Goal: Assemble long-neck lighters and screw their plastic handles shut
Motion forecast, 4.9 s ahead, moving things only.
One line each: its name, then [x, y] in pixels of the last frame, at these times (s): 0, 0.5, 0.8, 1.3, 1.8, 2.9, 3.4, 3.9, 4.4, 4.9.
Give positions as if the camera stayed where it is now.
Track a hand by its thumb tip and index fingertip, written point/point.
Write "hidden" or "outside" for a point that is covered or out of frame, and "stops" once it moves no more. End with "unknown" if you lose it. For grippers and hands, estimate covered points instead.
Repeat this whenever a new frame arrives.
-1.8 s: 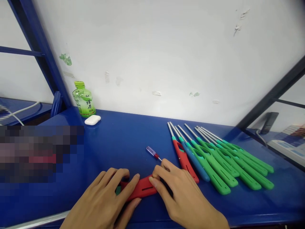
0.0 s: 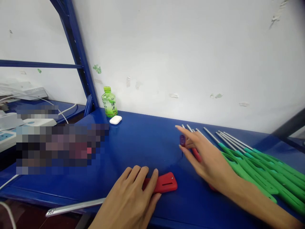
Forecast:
small purple-handled screwdriver: [183, 144] [192, 151] [194, 150] [190, 155] [188, 154] [188, 163] [188, 163] [191, 160] [194, 163] [193, 160]
right hand: [184, 148]/[176, 128] [193, 153]/[196, 131] [193, 154]/[197, 133] [189, 159]/[192, 138] [187, 157]/[187, 137] [189, 166]/[182, 147] [191, 164]/[179, 151] [191, 163]/[190, 143] [190, 166]/[186, 151] [200, 159]/[188, 141]

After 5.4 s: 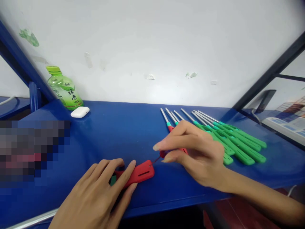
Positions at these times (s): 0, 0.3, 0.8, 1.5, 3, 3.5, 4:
red long-neck lighter: [116, 178] [116, 178] [116, 178] [117, 178] [117, 178] [122, 185] [144, 181]
small purple-handled screwdriver: [163, 154] [162, 153] [160, 150] [161, 151] [161, 155] [161, 132] [155, 130]
left hand: [126, 187]/[135, 165] [125, 186]/[136, 165] [126, 185]/[136, 164] [127, 185]/[136, 165] [126, 185]/[136, 164] [132, 189]/[142, 168] [142, 194]/[162, 182]
right hand: [165, 153]/[153, 143] [169, 149]/[150, 138] [160, 152]/[149, 126] [163, 152]/[148, 137] [164, 151]/[147, 155] [164, 130]/[155, 131] [157, 141]/[151, 142]

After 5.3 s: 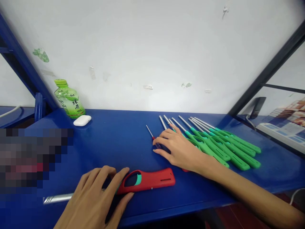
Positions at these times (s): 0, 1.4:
red long-neck lighter: [126, 183] [115, 173]
small purple-handled screwdriver: [154, 139] [162, 142]
left hand: [127, 191]/[130, 170] [108, 184]/[130, 166]
right hand: [155, 150]/[154, 148] [164, 142]/[159, 136]

